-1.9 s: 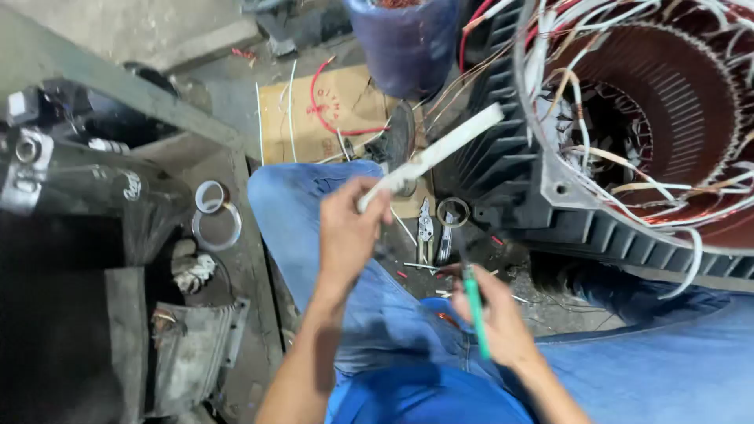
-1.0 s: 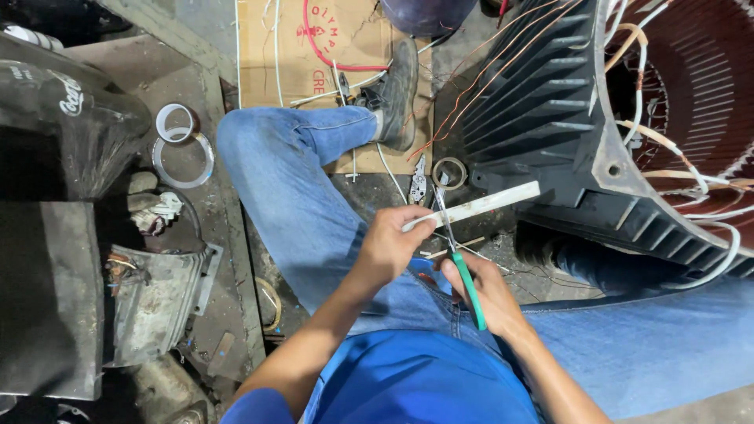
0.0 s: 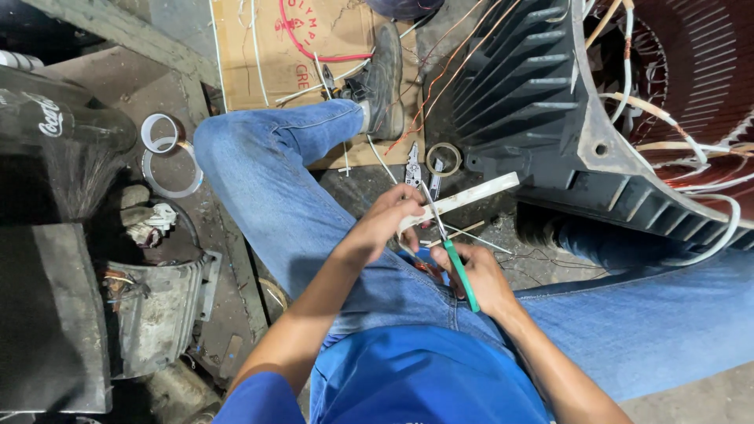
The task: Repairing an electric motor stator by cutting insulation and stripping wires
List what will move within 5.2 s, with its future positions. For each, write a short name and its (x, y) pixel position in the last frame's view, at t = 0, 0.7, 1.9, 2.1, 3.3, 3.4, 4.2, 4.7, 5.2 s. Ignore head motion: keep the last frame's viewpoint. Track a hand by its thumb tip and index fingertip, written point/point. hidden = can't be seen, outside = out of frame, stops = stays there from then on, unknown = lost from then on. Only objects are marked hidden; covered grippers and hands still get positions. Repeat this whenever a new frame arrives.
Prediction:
green-handled scissors: (449, 246) (448, 251) (474, 257) (465, 259) (461, 253) (461, 253) (461, 255) (462, 249) (459, 247)
white insulation sleeve: (457, 201) (451, 203) (458, 190) (472, 204) (472, 203) (473, 203) (475, 210) (467, 206) (473, 203)
left hand: (423, 209)/(424, 198) (447, 204)/(444, 210) (423, 214)/(430, 205) (438, 222)/(442, 223) (440, 225)/(441, 234) (438, 224)/(439, 234) (438, 226)/(437, 240) (444, 211)/(456, 200) (445, 223)/(464, 198)
right hand: (433, 253)/(442, 275) (430, 257)/(439, 277) (459, 263)/(459, 271) (444, 264)/(450, 273) (446, 257)/(449, 279) (450, 250)/(450, 280) (446, 256)/(458, 283) (443, 247)/(455, 283) (444, 247)/(450, 278)

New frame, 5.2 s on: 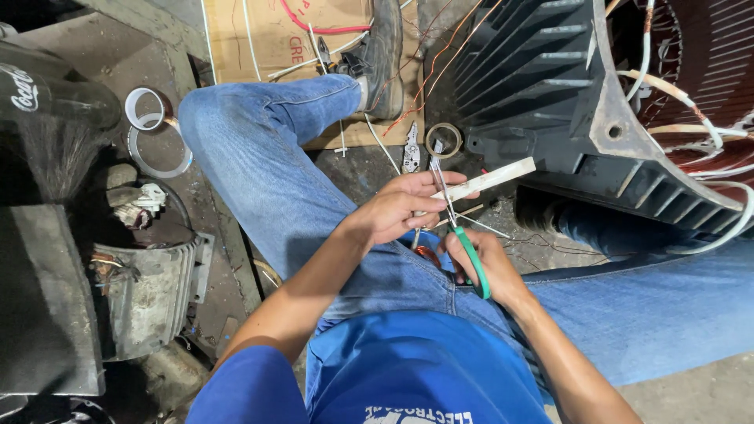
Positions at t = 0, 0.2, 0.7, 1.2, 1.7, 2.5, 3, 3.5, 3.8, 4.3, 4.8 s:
green-handled scissors: (458, 232) (461, 232) (460, 236) (456, 236) (551, 207) (533, 200) (538, 199) (547, 183) (552, 168) (583, 166) (575, 170)
white insulation sleeve: (474, 186) (474, 185) (482, 184) (470, 194) (482, 180) (475, 182) (483, 186) (457, 173) (473, 174) (476, 147) (493, 164)
short white sleeve piece: hidden hidden hidden hidden hidden (491, 231) (498, 233) (502, 203) (493, 195) (517, 194) (512, 200)
left hand: (444, 207)/(465, 181) (443, 207)/(465, 180) (443, 205)/(469, 179) (442, 200)/(462, 184) (448, 183)/(458, 174) (483, 192)/(493, 172) (493, 189)/(494, 162) (459, 161)/(468, 168) (480, 164)/(480, 177) (470, 164)/(488, 155) (491, 182)/(506, 140)
right hand: (443, 231)/(448, 263) (447, 231)/(447, 263) (443, 242)/(456, 264) (439, 243)/(450, 262) (494, 211)/(514, 194) (491, 213)/(504, 188) (489, 210)/(506, 185) (507, 189)/(529, 172) (504, 176)/(528, 170) (533, 176)/(556, 170) (526, 183)/(548, 174)

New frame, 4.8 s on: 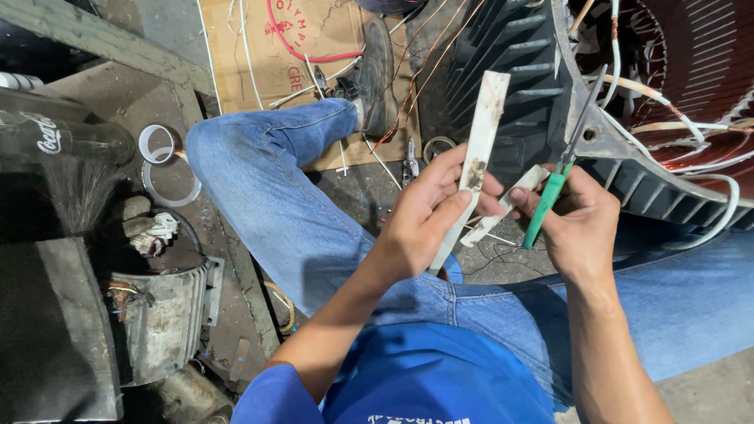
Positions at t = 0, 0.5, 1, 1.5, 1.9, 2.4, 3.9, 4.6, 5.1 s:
green-handled scissors: (558, 177) (544, 196) (551, 196) (513, 222) (551, 177) (529, 195) (498, 256) (495, 256) (506, 248)
white insulation sleeve: (474, 177) (476, 153) (380, 141) (309, 144) (411, 134) (516, 142) (504, 218) (497, 218) (443, 211)
short white sleeve piece: (501, 208) (488, 220) (521, 237) (489, 263) (504, 209) (492, 184) hidden hidden hidden
left hand: (472, 193)/(484, 153) (469, 168)/(477, 172) (356, 106)/(381, 102) (214, 100)/(282, 98) (408, 125)/(422, 136) (487, 170)/(486, 175) (479, 222)/(471, 243) (471, 226)/(468, 243) (453, 194)/(468, 204)
right hand: (513, 192)/(533, 182) (503, 208)/(519, 189) (518, 206)/(527, 199) (487, 245)/(476, 241) (512, 191)/(527, 173) (490, 200)/(509, 179) (495, 263)/(479, 275) (479, 258)/(487, 285) (488, 247)/(483, 278)

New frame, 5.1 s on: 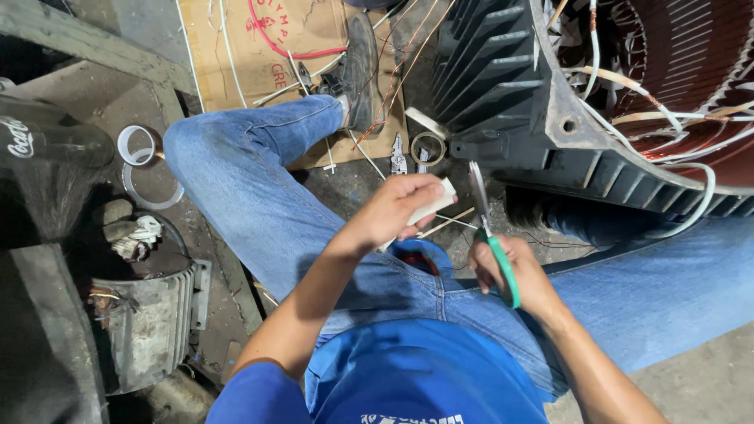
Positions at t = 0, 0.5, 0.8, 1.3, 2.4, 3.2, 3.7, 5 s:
green-handled scissors: (492, 241) (525, 212) (525, 217) (518, 232) (457, 236) (507, 250) (455, 261) (449, 259)
white insulation sleeve: (429, 206) (476, 213) (485, 214) (450, 175) (443, 130) (432, 152) (434, 207) (438, 206)
left hand: (438, 189)/(454, 199) (469, 206)/(478, 225) (474, 213)/(467, 234) (428, 208)/(449, 222) (443, 177)/(461, 186) (414, 185)/(426, 195) (418, 238)/(404, 254) (419, 237)/(418, 257)
right hand: (474, 242)/(471, 272) (476, 220)/(491, 200) (479, 221)/(489, 209) (482, 223)/(494, 217) (426, 247)/(427, 251) (494, 265)/(476, 252) (447, 274)/(459, 288) (435, 272)/(449, 283)

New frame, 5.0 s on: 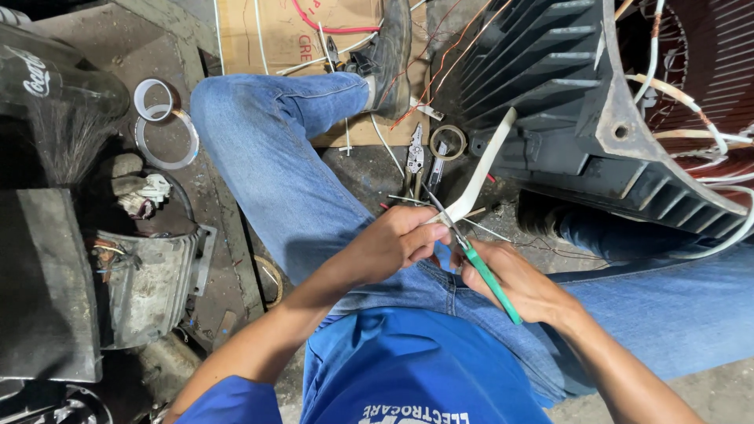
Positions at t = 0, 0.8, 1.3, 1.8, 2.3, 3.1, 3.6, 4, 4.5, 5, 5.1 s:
green-handled scissors: (471, 253) (471, 259) (469, 254) (492, 211) (460, 168) (466, 174) stops
white insulation sleeve: (469, 198) (461, 204) (449, 211) (366, 216) (416, 178) (427, 214) (398, 183) (380, 163) stops
short white sleeve piece: hidden hidden hidden (380, 189) (426, 177) (450, 198) (484, 193) (495, 159) (505, 194) outside outside
left hand: (445, 228)/(441, 248) (445, 231)/(444, 249) (445, 228)/(443, 244) (376, 162)/(401, 199) (430, 166)/(441, 151) (412, 172)/(427, 177) (386, 138)/(380, 140) (480, 174)/(482, 157) (524, 190)/(531, 184) outside outside
right hand: (457, 265)/(467, 278) (457, 272)/(472, 287) (452, 270)/(465, 284) (492, 233)/(515, 232) (447, 196)/(452, 188) (453, 223)/(456, 221) (499, 219)/(497, 215) (496, 196)/(496, 189) (480, 227)/(499, 222) (662, 63)/(646, 40) outside

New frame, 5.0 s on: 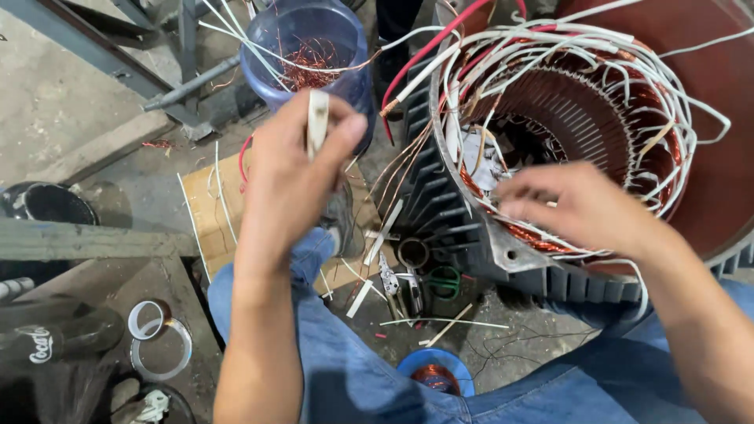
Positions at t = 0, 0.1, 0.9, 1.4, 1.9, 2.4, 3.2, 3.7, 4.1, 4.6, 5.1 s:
short white sleeve piece: (317, 122) (332, 106) (429, 116) (495, 101) (484, 98) (498, 117) (522, 125) (518, 136) (509, 133) (421, 237) (423, 260)
copper lead wires: (401, 165) (401, 165) (467, 118) (511, 104) (499, 97) (511, 102) (539, 107) (529, 117) (525, 120) (501, 174) (502, 190)
left hand: (361, 121)/(352, 134) (367, 111)/(362, 122) (463, 136)/(436, 124) (516, 113)/(506, 136) (496, 107)/(471, 112) (480, 113)/(476, 128) (522, 137)/(517, 138) (522, 134)/(509, 151) (523, 129)/(502, 141) (450, 233)/(453, 233) (457, 260)/(460, 259)
right hand: (504, 215)/(491, 197) (517, 159)/(509, 143) (506, 86)/(500, 82) (533, 94)/(526, 81) (529, 89)/(519, 91) (522, 98)/(524, 87) (555, 62)/(526, 77) (545, 71)/(529, 78) (528, 99)/(537, 89) (542, 86)/(546, 74) (543, 91)/(541, 75)

